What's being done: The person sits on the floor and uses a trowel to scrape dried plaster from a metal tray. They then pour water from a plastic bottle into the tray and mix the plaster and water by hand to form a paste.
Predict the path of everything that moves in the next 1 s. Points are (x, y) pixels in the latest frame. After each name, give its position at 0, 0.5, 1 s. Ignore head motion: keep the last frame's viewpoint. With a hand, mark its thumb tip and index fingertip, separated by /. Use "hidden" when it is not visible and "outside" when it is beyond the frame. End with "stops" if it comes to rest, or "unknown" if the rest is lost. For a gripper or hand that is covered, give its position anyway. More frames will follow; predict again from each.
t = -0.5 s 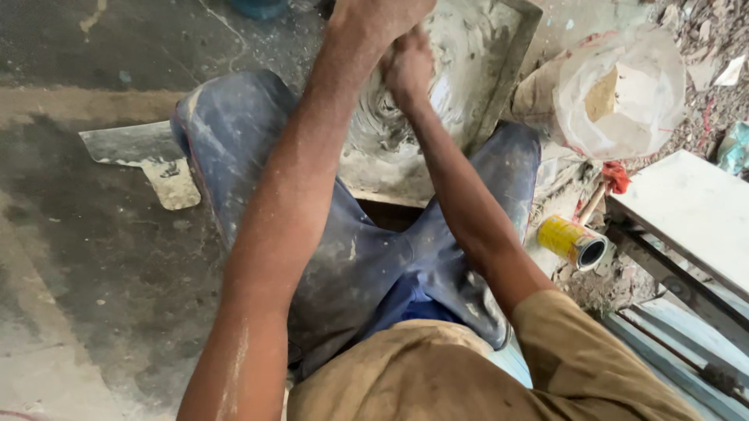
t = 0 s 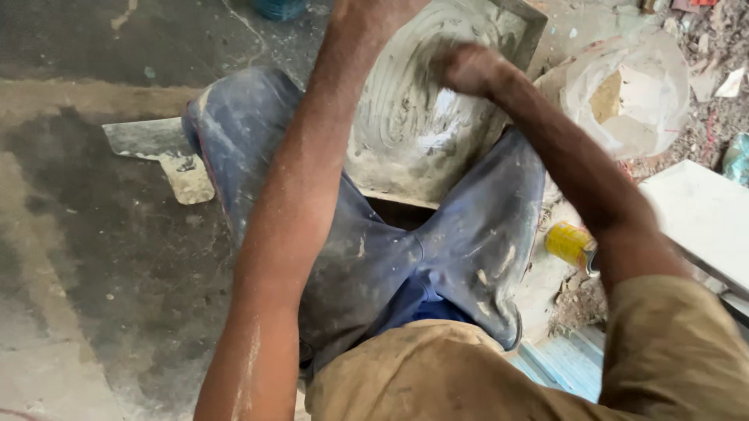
grey plaster paste: (435, 77) (431, 76) (414, 64)
right hand: (421, 112)/(419, 94) (428, 100)/(433, 78) (396, 76)/(410, 49)

